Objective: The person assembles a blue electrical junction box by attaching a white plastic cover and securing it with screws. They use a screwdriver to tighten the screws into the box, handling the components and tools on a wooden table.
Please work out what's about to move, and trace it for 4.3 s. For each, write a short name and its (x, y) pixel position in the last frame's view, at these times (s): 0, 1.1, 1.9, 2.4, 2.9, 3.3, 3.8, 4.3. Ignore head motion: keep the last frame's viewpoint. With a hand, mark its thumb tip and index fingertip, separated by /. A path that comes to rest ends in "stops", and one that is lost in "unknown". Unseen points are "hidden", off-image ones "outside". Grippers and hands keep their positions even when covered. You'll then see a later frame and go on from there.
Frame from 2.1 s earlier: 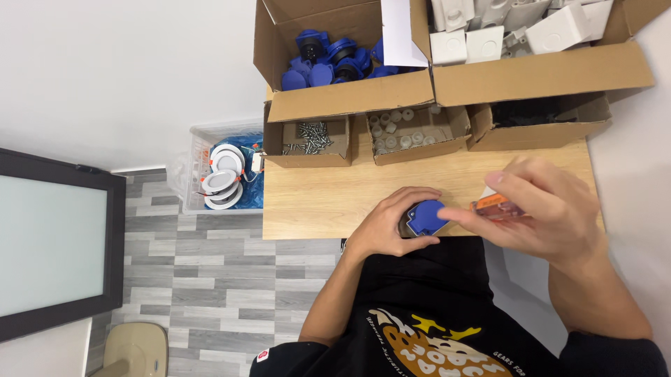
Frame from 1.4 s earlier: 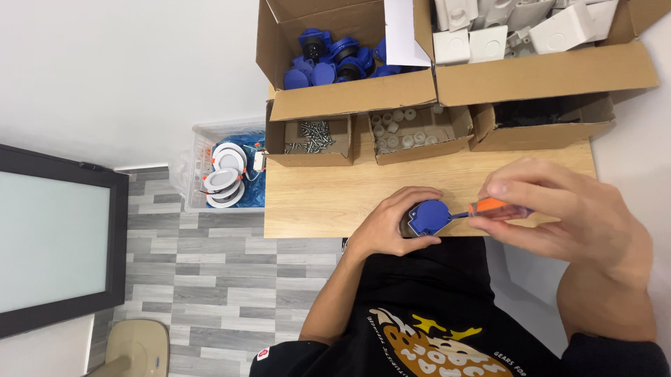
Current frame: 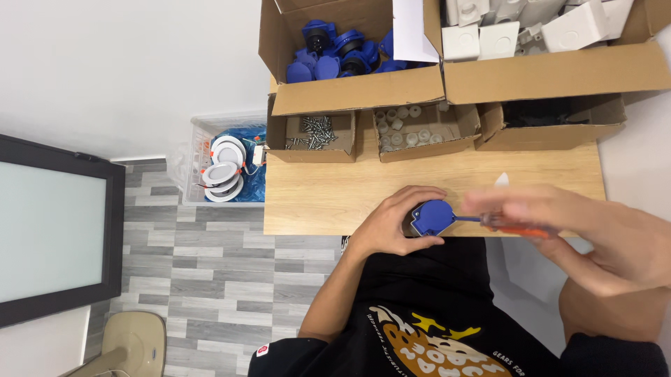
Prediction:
blue and white junction box: (430, 218) (428, 216) (429, 207) stops
orange-handled screwdriver: (497, 222) (543, 191) (368, 125) (379, 121) (494, 167) (519, 209) (514, 234) (515, 244)
small silver screw: hidden hidden hidden hidden (369, 153) (395, 194) (395, 223) (400, 237)
left hand: (443, 243)/(444, 198) (442, 243)/(434, 194) (437, 221)/(426, 185) (440, 224)/(428, 179) (386, 201)/(396, 178) (392, 205)/(388, 184) (397, 225)/(397, 218) (398, 238)/(399, 233)
right hand: (541, 229)/(506, 206) (592, 241)/(582, 176) (379, 135)/(388, 126) (395, 129)/(411, 108) (550, 173)/(583, 159) (583, 218)/(613, 204) (577, 244)/(606, 230) (569, 256)/(604, 238)

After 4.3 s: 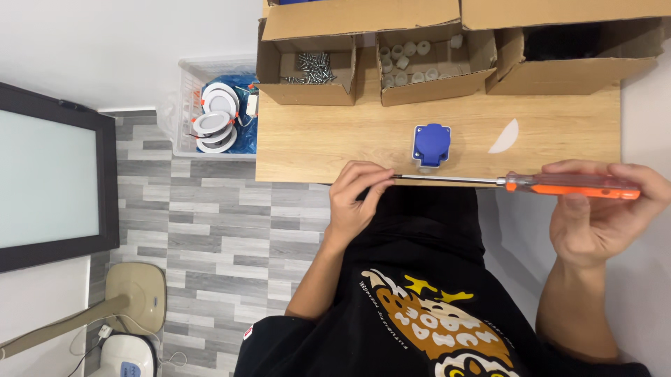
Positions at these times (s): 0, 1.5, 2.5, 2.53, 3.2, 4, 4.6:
blue and white junction box: (431, 146) (431, 146) (429, 152) (429, 152) (428, 158) stops
orange-handled screwdriver: (516, 183) (515, 185) (546, 124) (543, 122) (507, 116) stops
small silver screw: (394, 176) (400, 187) (451, 148) (451, 147) (460, 137) (464, 137) (461, 142)
left hand: (392, 179)/(393, 172) (402, 193)/(401, 186) (427, 172)/(445, 126) (427, 173)/(444, 125) (443, 177)/(447, 129) stops
right hand: (573, 193)/(614, 173) (568, 190)/(606, 163) (597, 111)/(594, 76) (598, 112)/(624, 57) (530, 126)/(560, 48) (495, 133)/(504, 66) (454, 113)/(509, 59)

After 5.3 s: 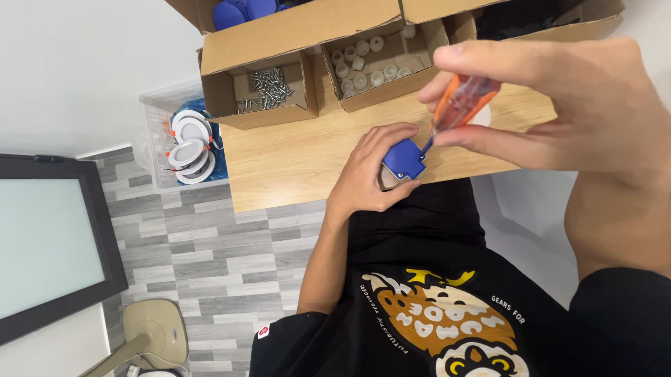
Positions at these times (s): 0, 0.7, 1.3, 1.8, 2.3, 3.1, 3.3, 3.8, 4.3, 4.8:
orange-handled screwdriver: (448, 115) (457, 136) (459, 127) (461, 147) (468, 132) (454, 115) (454, 123) (465, 128) (443, 125) (436, 135)
small silver screw: (421, 157) (424, 157) (422, 158) (421, 157) (422, 157) (424, 155) (423, 156) (424, 156) (423, 164) (425, 193)
right hand: (436, 137)/(444, 61) (486, 133)/(425, 97) (419, 130)/(431, 77) (498, 137)/(446, 123) (410, 139)/(440, 93) (418, 141)/(446, 63) (395, 140)/(435, 80) (479, 130)/(447, 90) (392, 148)/(423, 88) (435, 153)/(419, 93)

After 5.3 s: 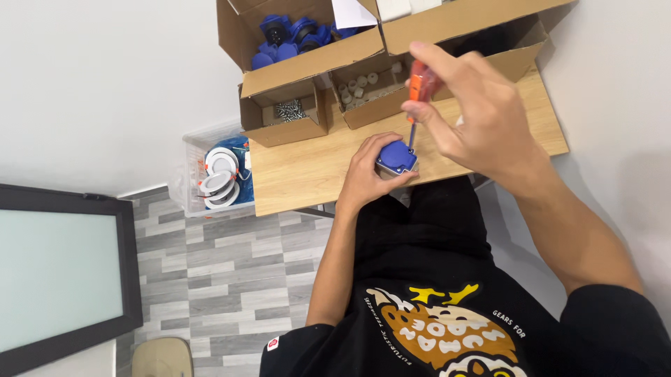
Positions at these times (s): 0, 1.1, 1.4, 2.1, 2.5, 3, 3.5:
blue and white junction box: (396, 159) (392, 148) (393, 144) (392, 146) (395, 140) stops
orange-handled screwdriver: (417, 99) (474, 96) (425, 127) (411, 114) stops
left hand: (418, 175)/(402, 138) (417, 163)/(388, 128) (402, 160)/(378, 129) (401, 159)/(383, 126) (404, 159)/(378, 110) (398, 160)/(385, 128) (402, 153)/(387, 114)
right hand: (405, 102)/(416, 51) (505, 84)/(532, 61) (457, 129)/(461, 111) (416, 146)/(406, 123) (410, 158)/(410, 123) (408, 158)/(403, 119) (410, 159)/(405, 128)

